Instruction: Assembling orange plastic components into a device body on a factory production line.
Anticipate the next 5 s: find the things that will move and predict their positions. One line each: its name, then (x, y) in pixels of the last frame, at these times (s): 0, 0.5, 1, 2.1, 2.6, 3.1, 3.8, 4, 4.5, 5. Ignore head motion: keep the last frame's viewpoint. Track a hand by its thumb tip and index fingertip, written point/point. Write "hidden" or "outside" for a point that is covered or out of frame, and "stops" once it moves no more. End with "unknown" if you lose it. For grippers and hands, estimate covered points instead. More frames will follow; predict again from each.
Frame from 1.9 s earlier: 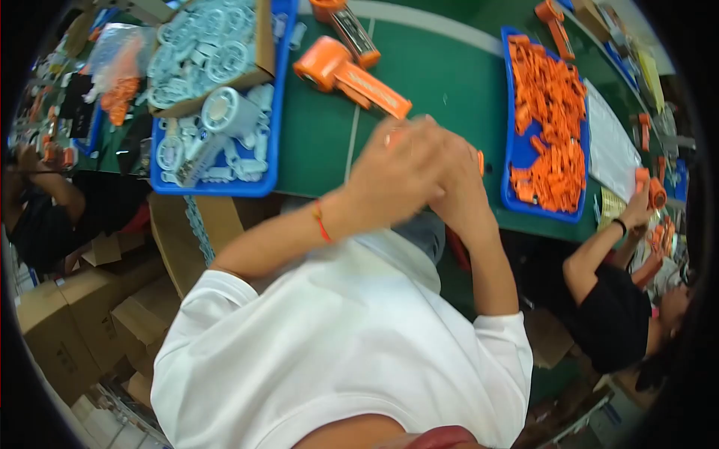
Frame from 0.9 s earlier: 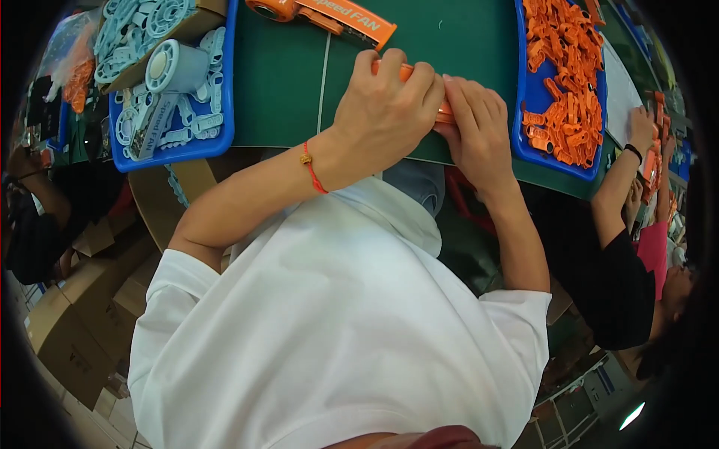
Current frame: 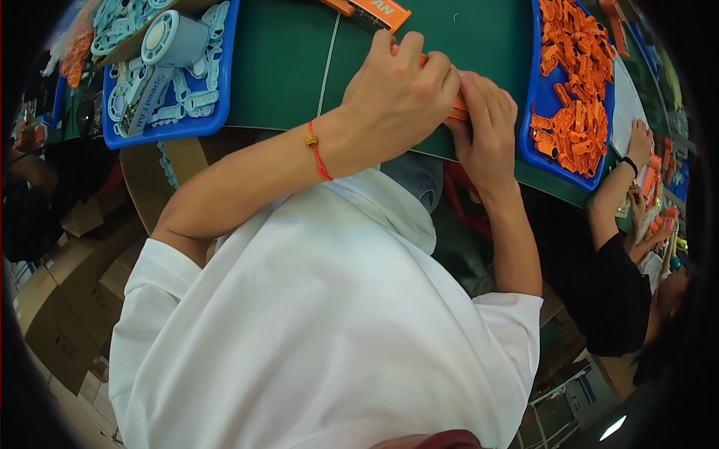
orange handheld fan with handle cover: (438, 88) (440, 87) (453, 98) outside outside outside (400, 108) stops
left hand: (425, 88)/(427, 81) (426, 89)/(427, 85) (440, 91)/(435, 81) outside outside (355, 40)/outside (394, 126)/(386, 84) (398, 124)/(388, 79) (402, 130)/(384, 79) (406, 126)/(386, 79)

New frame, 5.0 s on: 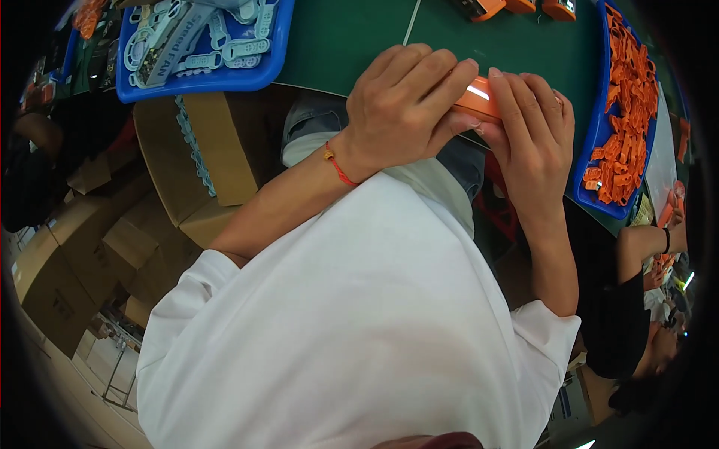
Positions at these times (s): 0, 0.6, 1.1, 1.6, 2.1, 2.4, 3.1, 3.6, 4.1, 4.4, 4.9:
orange handheld fan with handle cover: (477, 98) (552, 92) (594, 173) (491, 53) (473, 52) (477, 86) (467, 82) (465, 72) (534, 77) (537, 77) (520, 69)
left hand: (482, 121)/(469, 67) (504, 141)/(498, 73) (454, 95)/(462, 87) (492, 59)/outside (487, 88)/(459, 5) (473, 118)/(495, 84) (464, 90)/(475, 74) (469, 85)/(471, 75) (508, 115)/(503, 56) (506, 93)/(521, 68) (518, 106)/(517, 64)
right hand: (478, 120)/(495, 74) (564, 117)/(564, 67) (550, 109)/(564, 109) (465, 109)/(518, 44) (467, 109)/(496, 58) (483, 127)/(506, 82) (479, 125)/(503, 85) (486, 119)/(513, 86) (499, 124)/(550, 94) (492, 126)/(560, 98) (500, 138)/(538, 82)

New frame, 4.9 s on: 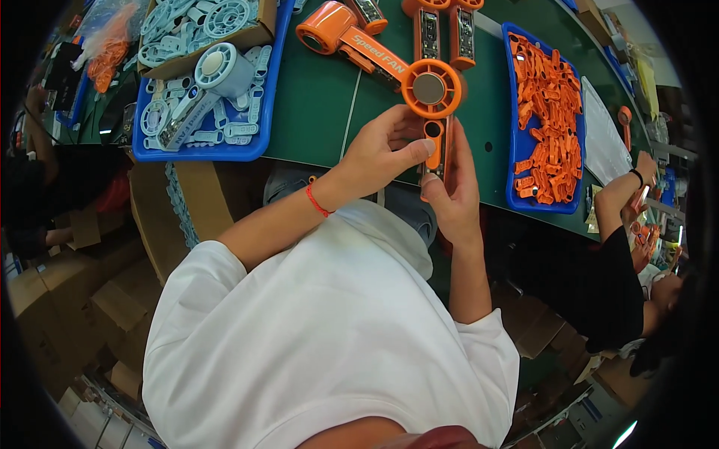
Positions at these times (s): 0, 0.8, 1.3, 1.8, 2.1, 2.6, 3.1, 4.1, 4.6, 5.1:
orange handheld fan with handle cover: (434, 118) (433, 115) (395, 104) (393, 106) (405, 118) (381, 124) (376, 140) (374, 116) (407, 92) (398, 102)
orange fan body with open handle: hidden outside outside outside outside outside (496, 50) stops
orange fan body with open handle: hidden hidden hidden outside outside outside (554, 18) (407, 16) (409, 51) (409, 51)
left hand: (433, 145)/(432, 115) (444, 159)/(427, 110) (421, 139)/(415, 116) (415, 146)/(411, 137) (425, 156)/(417, 152) (403, 162)/(402, 147) (402, 182)/(401, 150) (392, 153)/(397, 133) (410, 146)/(410, 99) (401, 146)/(401, 114)
right hand: (428, 174)/(453, 123) (438, 159)/(423, 129) (400, 170)/(425, 112) outside outside outside (556, 13)/outside outside (444, 135)/(432, 92) (419, 127)/(419, 101)

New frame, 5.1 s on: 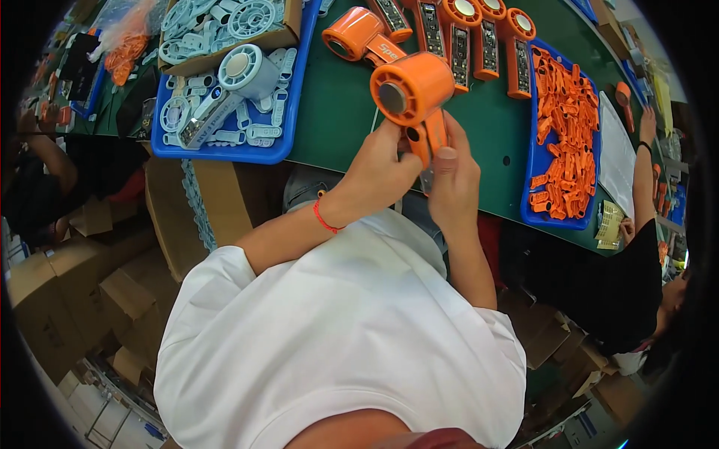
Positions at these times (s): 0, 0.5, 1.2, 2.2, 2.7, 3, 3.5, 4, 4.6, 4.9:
orange handheld fan with handle cover: (421, 112) (433, 160) (430, 149) (426, 141) (428, 141) (445, 131) (454, 131) (480, 146) (476, 139) (578, 170)
left hand: (423, 157)/(424, 124) (418, 175)/(433, 150) (434, 164)/(435, 141) (422, 147)/(423, 137) (421, 158)/(429, 135) (400, 161)/(383, 119) (441, 157)/(447, 140) (441, 176)/(442, 124) (444, 183)/(452, 111) (411, 157)/(418, 136)
right hand: (442, 140)/(442, 112) (451, 187)/(456, 148) (449, 176)/(455, 140) (443, 174)/(447, 134) (437, 168)/(444, 131) (436, 179)/(458, 143) (430, 171)/(466, 136) (438, 169)/(451, 136) (449, 156)/(452, 119) (561, 180)/(578, 117)

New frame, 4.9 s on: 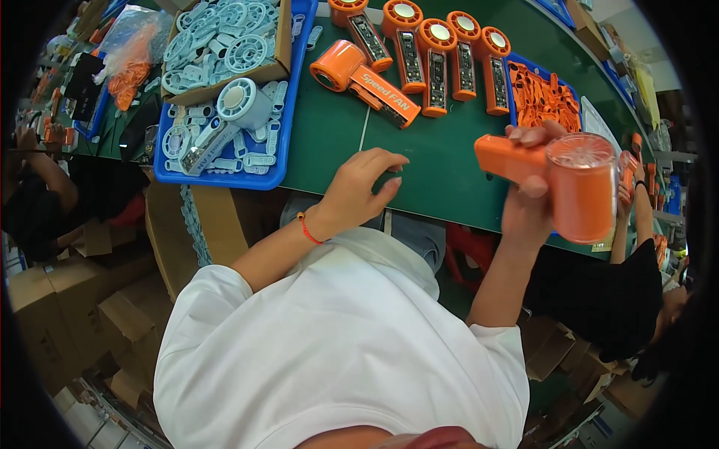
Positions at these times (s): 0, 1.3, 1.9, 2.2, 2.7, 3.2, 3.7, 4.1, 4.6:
orange handheld fan with handle cover: (550, 174) (462, 202) (421, 135) (406, 147) (389, 176) (394, 151) (415, 152) (373, 148) (357, 143)
left hand: (396, 180)/(401, 159) (403, 196)/(405, 190) (423, 175)/(421, 138) (390, 170)/(395, 149) (386, 216)/(379, 204) (401, 222)/(374, 146) (397, 217)/(380, 136) (398, 204)/(400, 157) (403, 196)/(397, 163)
right hand: (532, 185)/(548, 124) (420, 214)/(428, 198) (411, 184)/(451, 138) (408, 203)/(445, 148) (409, 212)/(415, 179) (406, 193)/(410, 159) (411, 185)/(403, 159) (387, 184)/(409, 155) (387, 182)/(408, 156)

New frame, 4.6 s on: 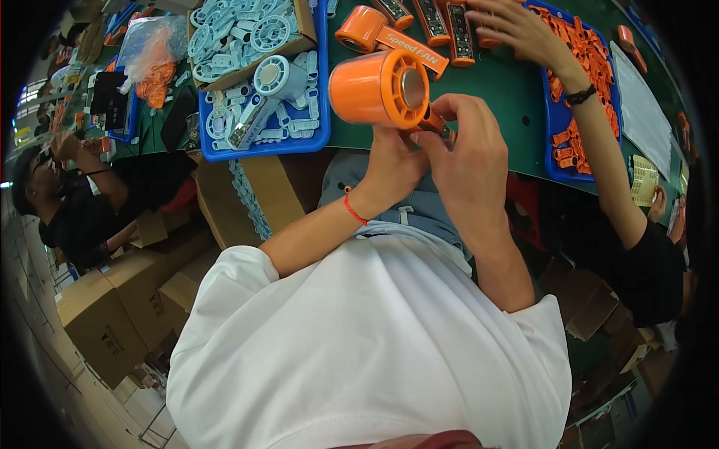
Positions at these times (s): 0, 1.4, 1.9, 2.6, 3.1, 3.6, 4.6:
orange handheld fan with handle cover: (393, 99) (441, 110) (436, 112) (464, 119) (456, 118) (415, 115) (418, 119)
left hand: (444, 144)/(434, 113) (441, 174)/(415, 111) (434, 167)/(409, 108) (434, 152)/(427, 100) (374, 114)/(383, 112) (413, 169)/(413, 166) (410, 160)/(413, 156)
right hand: (426, 132)/(442, 107) (447, 127)/(429, 100) (451, 128)/(424, 94) (433, 126)/(438, 107) (413, 113)/(422, 107) (432, 142)/(439, 95) (428, 167)/(435, 106)

